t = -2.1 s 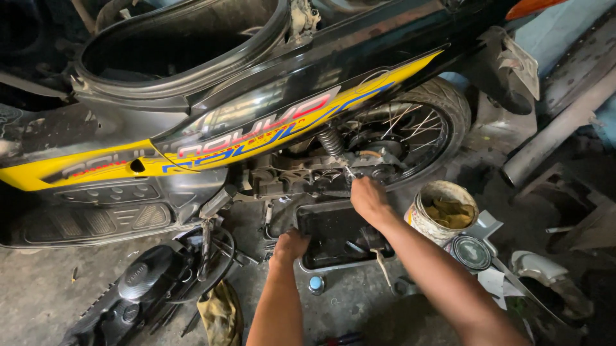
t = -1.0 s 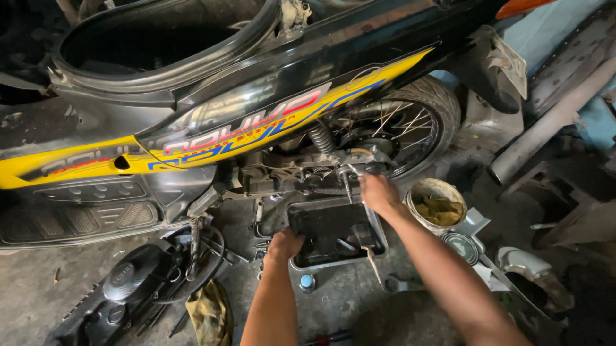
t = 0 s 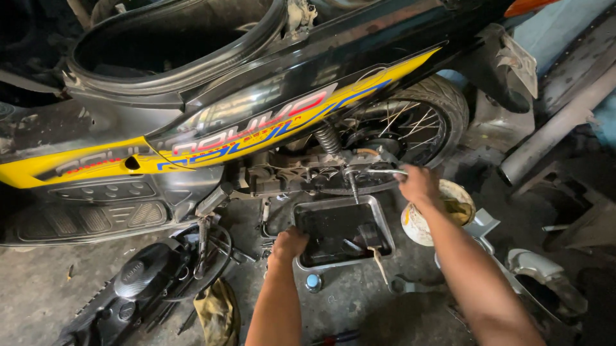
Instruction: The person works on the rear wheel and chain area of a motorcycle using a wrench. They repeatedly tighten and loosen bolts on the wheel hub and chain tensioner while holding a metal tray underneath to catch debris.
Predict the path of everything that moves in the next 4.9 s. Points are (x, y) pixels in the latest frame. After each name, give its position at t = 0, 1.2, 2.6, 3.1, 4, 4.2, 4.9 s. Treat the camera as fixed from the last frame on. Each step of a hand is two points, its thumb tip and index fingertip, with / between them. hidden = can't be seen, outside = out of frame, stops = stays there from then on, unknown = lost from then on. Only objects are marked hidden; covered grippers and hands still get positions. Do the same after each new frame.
silver metal wrench: (391, 172) (385, 172) (384, 173) (394, 169) (408, 173) (412, 172) (400, 179)
left hand: (303, 245)/(293, 241) (303, 236)/(293, 239) (292, 251)/(291, 246) (307, 243)/(297, 245) (317, 242)/(306, 245) (316, 244)/(306, 244) (312, 244)/(302, 244)
right hand: (397, 177)/(399, 171) (390, 177)/(393, 173) (389, 176)/(390, 171) (400, 172)/(402, 167) (415, 176)/(418, 166) (421, 171)/(423, 162) (405, 180)/(406, 179)

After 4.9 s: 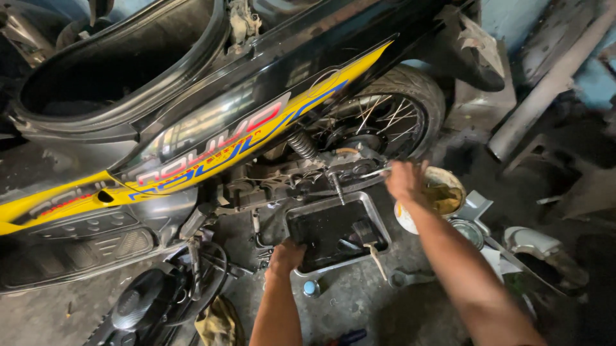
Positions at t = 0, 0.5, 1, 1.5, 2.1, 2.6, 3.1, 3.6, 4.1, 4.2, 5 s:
silver metal wrench: (383, 171) (373, 177) (360, 183) (372, 174) (370, 175) (366, 176) (364, 173) (372, 168) (379, 169) (379, 166) (333, 188)
right hand: (388, 172)/(389, 170) (377, 179)/(377, 176) (361, 186)/(361, 185) (374, 177)/(374, 170) (370, 178)/(371, 172) (367, 178)/(368, 175) (368, 174)/(372, 172) (381, 169)/(382, 166) (387, 169)/(388, 168) (388, 167)/(388, 166) (333, 202)/(335, 202)

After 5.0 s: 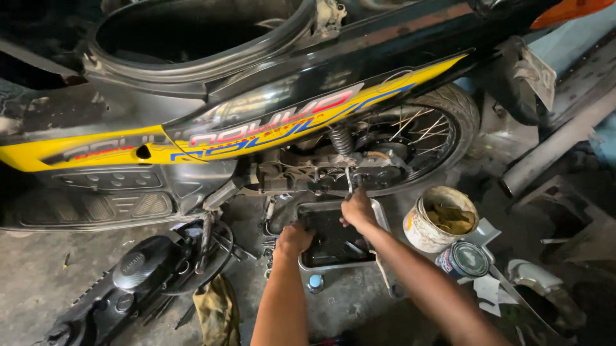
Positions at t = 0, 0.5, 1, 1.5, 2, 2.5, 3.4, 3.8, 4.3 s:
silver metal wrench: (350, 186) (347, 187) (337, 193) (330, 193) (333, 187) (339, 189) (326, 189) (339, 190) (335, 190)
left hand: (315, 231)/(306, 232) (292, 238)/(286, 240) (269, 241)/(259, 242) (279, 236)/(269, 238) stops
right hand: (348, 199)/(349, 201) (345, 195)/(341, 197) (340, 188)/(332, 193) (335, 185)/(326, 192) (336, 187)/(327, 192) (339, 187)/(334, 197) (337, 185)/(324, 179) (341, 190)/(334, 203) (336, 192)/(329, 194)

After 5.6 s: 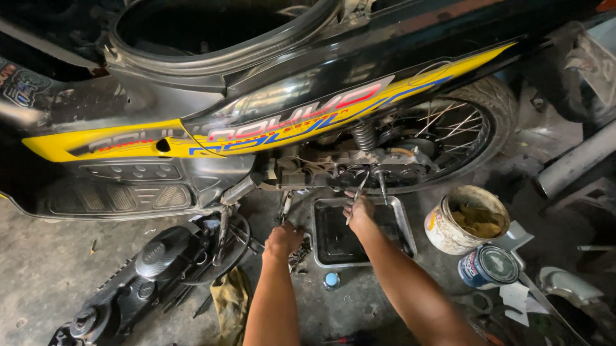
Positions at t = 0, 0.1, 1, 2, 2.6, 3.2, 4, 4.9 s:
silver metal wrench: (358, 194) (356, 195) (348, 195) (354, 189) (353, 185) (360, 175) (362, 172) (346, 187)
left hand: (301, 232)/(291, 233) (300, 233)/(292, 233) (301, 234)/(292, 232) (303, 234)/(294, 234) (307, 232)/(297, 232) (307, 231)/(298, 230) (315, 223)/(312, 224) (310, 220)/(305, 223)
right hand: (362, 194)/(345, 192) (361, 194)/(349, 195) (348, 200)/(346, 205) (355, 191)/(357, 197) (356, 187)/(352, 195) (363, 180)/(364, 183) (369, 177)/(368, 181) (347, 173)/(342, 173)

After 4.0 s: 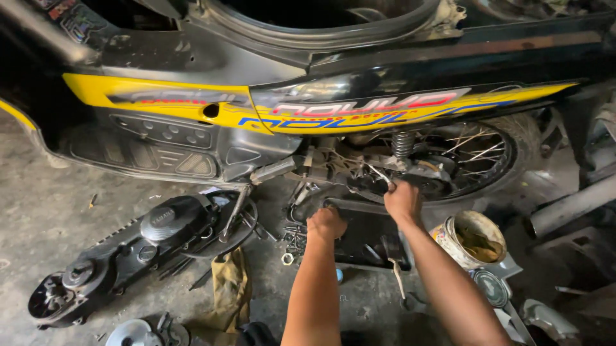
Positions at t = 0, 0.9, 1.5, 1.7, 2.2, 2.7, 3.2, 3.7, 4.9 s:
silver metal wrench: (387, 180) (366, 191) (382, 189) (387, 184) (382, 187) (378, 189) (386, 190) (403, 190) (399, 186)
left hand: (337, 218)/(331, 219) (333, 214)/(325, 217) (328, 225)/(310, 224) (328, 227)/(314, 225) (319, 224)/(310, 224) (320, 224)/(307, 223) (319, 223)/(307, 221) (315, 222)/(303, 221) (318, 227)/(302, 225)
right hand: (393, 185)/(390, 189) (369, 178)/(366, 177) (386, 196)/(387, 195) (392, 190)/(395, 188) (387, 192)/(386, 195) (383, 194)/(381, 199) (390, 195)/(391, 199) (410, 193)/(413, 191) (403, 192)/(402, 195)

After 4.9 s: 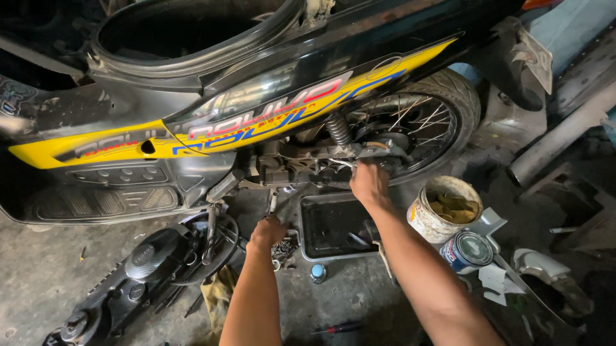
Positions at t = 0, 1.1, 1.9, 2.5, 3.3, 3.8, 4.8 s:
silver metal wrench: (350, 166) (347, 169) (340, 174) (350, 164) (363, 161) (357, 160) (325, 170)
right hand: (353, 171)/(356, 174) (353, 175)/(354, 176) (344, 179)/(343, 180) (360, 175)/(355, 171) (375, 165)/(367, 159) (369, 163)/(360, 157) (331, 187)/(325, 175)

